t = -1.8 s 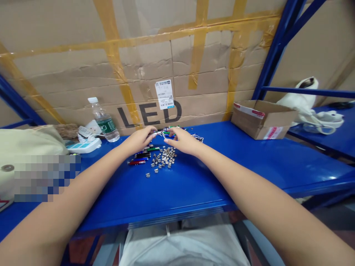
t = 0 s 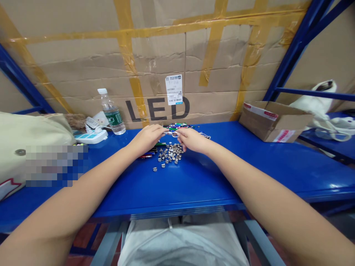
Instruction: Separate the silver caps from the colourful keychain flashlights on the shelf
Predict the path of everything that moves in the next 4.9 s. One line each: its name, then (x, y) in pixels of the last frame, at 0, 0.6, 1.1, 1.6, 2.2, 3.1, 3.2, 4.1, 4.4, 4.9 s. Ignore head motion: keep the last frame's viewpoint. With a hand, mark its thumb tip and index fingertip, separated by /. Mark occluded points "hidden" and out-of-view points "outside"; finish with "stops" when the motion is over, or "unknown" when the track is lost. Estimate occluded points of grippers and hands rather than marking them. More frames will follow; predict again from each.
silver keychain flashlight: (168, 133) (169, 132) (171, 132) (172, 133) (173, 135) (172, 132) (172, 132) (171, 138) (169, 134) (167, 145)
left hand: (164, 134)/(169, 130) (162, 133)/(167, 129) (165, 137)/(174, 135) (170, 141)/(179, 140) (168, 139)/(174, 136) (168, 131)/(168, 136) (167, 130)/(167, 139) (171, 135)/(165, 143) (170, 130)/(166, 145) (168, 148)/(171, 146)

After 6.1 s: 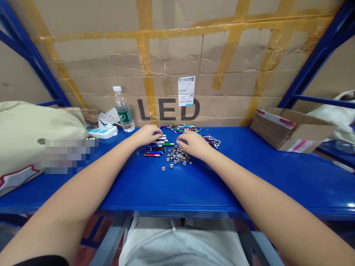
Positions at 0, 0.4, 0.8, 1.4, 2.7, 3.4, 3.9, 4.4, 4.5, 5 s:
blue keychain flashlight: hidden hidden (174, 124) (178, 136) (180, 139) (183, 141) (184, 140) (179, 140) (180, 140) (181, 137)
left hand: (161, 135)/(163, 135) (165, 128)/(166, 127) (174, 126)/(174, 125) (177, 138)/(181, 135) (178, 142)/(185, 139) (181, 144)/(185, 141) (183, 139)/(183, 142) (184, 141)/(177, 148) (184, 137)/(176, 151) (180, 135)/(177, 145)
right hand: (178, 141)/(177, 144) (189, 136)/(188, 140) (188, 134)/(187, 128) (184, 137)/(192, 145) (187, 131)/(189, 139) (184, 134)/(191, 146) (186, 132)/(189, 142) (187, 129)/(190, 141) (187, 129)/(190, 139) (185, 132)/(186, 139)

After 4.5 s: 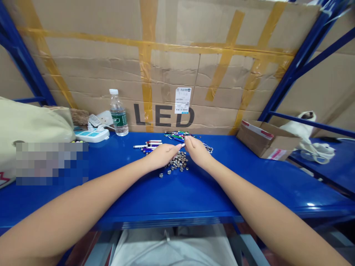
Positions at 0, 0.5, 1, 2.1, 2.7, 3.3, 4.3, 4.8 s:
left hand: (182, 144)/(173, 157) (178, 141)/(174, 151) (168, 145)/(173, 143) (165, 135)/(168, 135) (185, 136)/(185, 134) (190, 139)/(190, 132) (184, 133)/(183, 137) (186, 132)/(184, 138)
right hand: (185, 136)/(187, 146) (182, 139)/(182, 146) (182, 145)/(188, 153) (189, 137)/(185, 136) (192, 138)/(189, 131) (186, 140)/(181, 137) (186, 136)/(183, 139) (186, 138)/(187, 145)

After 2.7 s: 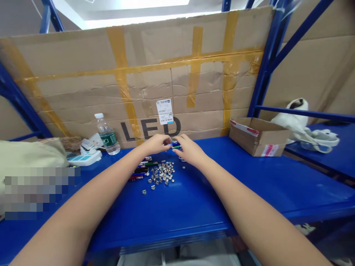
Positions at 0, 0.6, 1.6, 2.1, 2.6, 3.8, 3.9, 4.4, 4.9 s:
blue keychain flashlight: (169, 143) (162, 148) (160, 146) (161, 147) (170, 153) (166, 151) (164, 152) (164, 149) (162, 148)
blue carabiner clip: hidden (173, 147) (169, 146) (167, 146) (175, 138) hidden hidden hidden hidden
left hand: (171, 146)/(171, 145) (169, 150)/(170, 143) (163, 145)/(165, 149) (163, 145)/(165, 150) (169, 155)/(169, 153) (169, 152)/(168, 157) (169, 153)/(168, 154) (167, 149)/(162, 156) (166, 148)/(159, 157)
right hand: (175, 148)/(172, 141) (167, 151)/(162, 149) (166, 147)/(165, 151) (165, 150)/(167, 157) (173, 140)/(176, 148) (170, 144)/(175, 157) (169, 143)/(174, 156) (167, 144)/(173, 157) unknown

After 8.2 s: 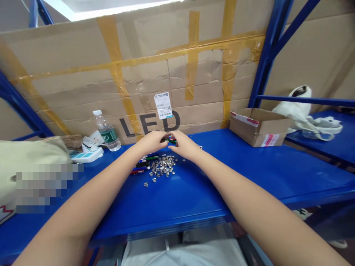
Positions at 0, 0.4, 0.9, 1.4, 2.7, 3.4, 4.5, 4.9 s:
green keychain flashlight: (166, 140) (158, 141) (157, 142) (157, 145) (164, 154) (162, 148) (145, 148) (145, 151)
green carabiner clip: (172, 142) (165, 144) (164, 144) (163, 144) (174, 134) hidden hidden hidden
left hand: (166, 142)/(168, 141) (164, 149)/(160, 136) (159, 144)/(162, 145) (158, 144)/(163, 144) (164, 158)/(169, 155) (164, 150)/(166, 147) (148, 150)/(152, 148) (142, 155)/(147, 151)
right hand: (171, 144)/(166, 137) (163, 148)/(159, 142) (165, 139)/(164, 141) (158, 150)/(163, 152) (172, 137)/(173, 139) (165, 140)/(172, 150) (162, 157)/(165, 159) (153, 166)/(151, 162)

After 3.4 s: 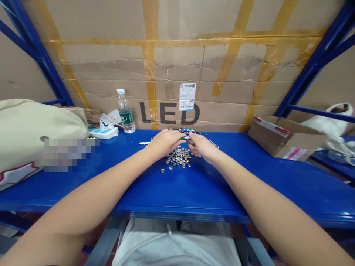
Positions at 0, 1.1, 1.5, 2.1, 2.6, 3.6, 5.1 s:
green keychain flashlight: (183, 138) (164, 136) (162, 139) hidden hidden hidden hidden
purple keychain flashlight: hidden hidden hidden hidden (181, 127) (181, 135) (184, 144)
left hand: (184, 141)/(186, 138) (167, 137)/(169, 137) (159, 142)/(163, 139) (177, 134)/(176, 131) (181, 130)/(181, 125) (182, 141)/(186, 140) (182, 147)/(179, 144)
right hand: (187, 132)/(193, 142) (180, 147)/(182, 150) (170, 154)/(168, 150) (197, 130)/(196, 129) (199, 130)/(197, 130) (188, 129)/(186, 127) (191, 129)/(192, 136)

